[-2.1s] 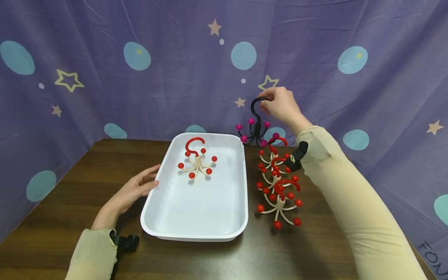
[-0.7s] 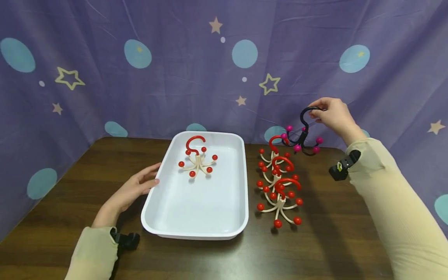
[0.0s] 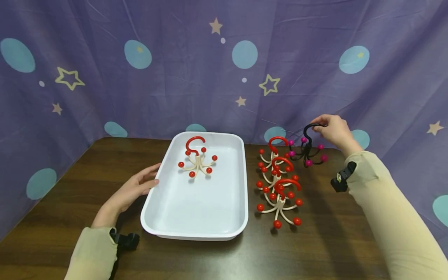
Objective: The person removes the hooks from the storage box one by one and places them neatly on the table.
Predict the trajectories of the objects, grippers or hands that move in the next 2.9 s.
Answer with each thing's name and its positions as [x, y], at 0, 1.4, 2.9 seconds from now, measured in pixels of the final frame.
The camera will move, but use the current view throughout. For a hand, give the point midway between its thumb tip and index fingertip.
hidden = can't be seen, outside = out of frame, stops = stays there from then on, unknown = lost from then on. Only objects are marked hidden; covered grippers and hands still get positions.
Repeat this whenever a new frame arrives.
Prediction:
black hook with pink balls: [307, 149] [302, 159] hidden
right hand: [307, 125] [305, 138] [259, 104]

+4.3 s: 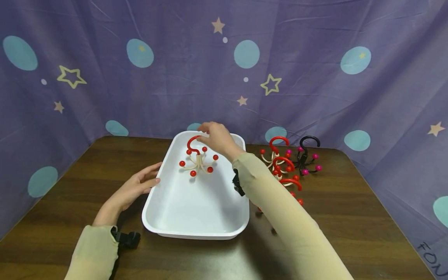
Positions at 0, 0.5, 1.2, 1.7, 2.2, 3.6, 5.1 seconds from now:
cream hook with red balls: [199, 159] [199, 159] [199, 160] [199, 160] [200, 160] [224, 144] [285, 139]
right hand: [192, 135] [183, 141] [184, 142] [185, 143] [188, 143] [217, 122] [291, 107]

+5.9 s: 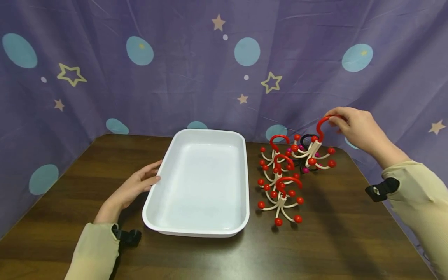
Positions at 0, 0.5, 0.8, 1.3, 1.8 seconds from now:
cream hook with red balls: [314, 149] [319, 161] [320, 168] [316, 175] [314, 178]
right hand: [321, 118] [322, 135] [321, 142] [316, 151] [314, 155]

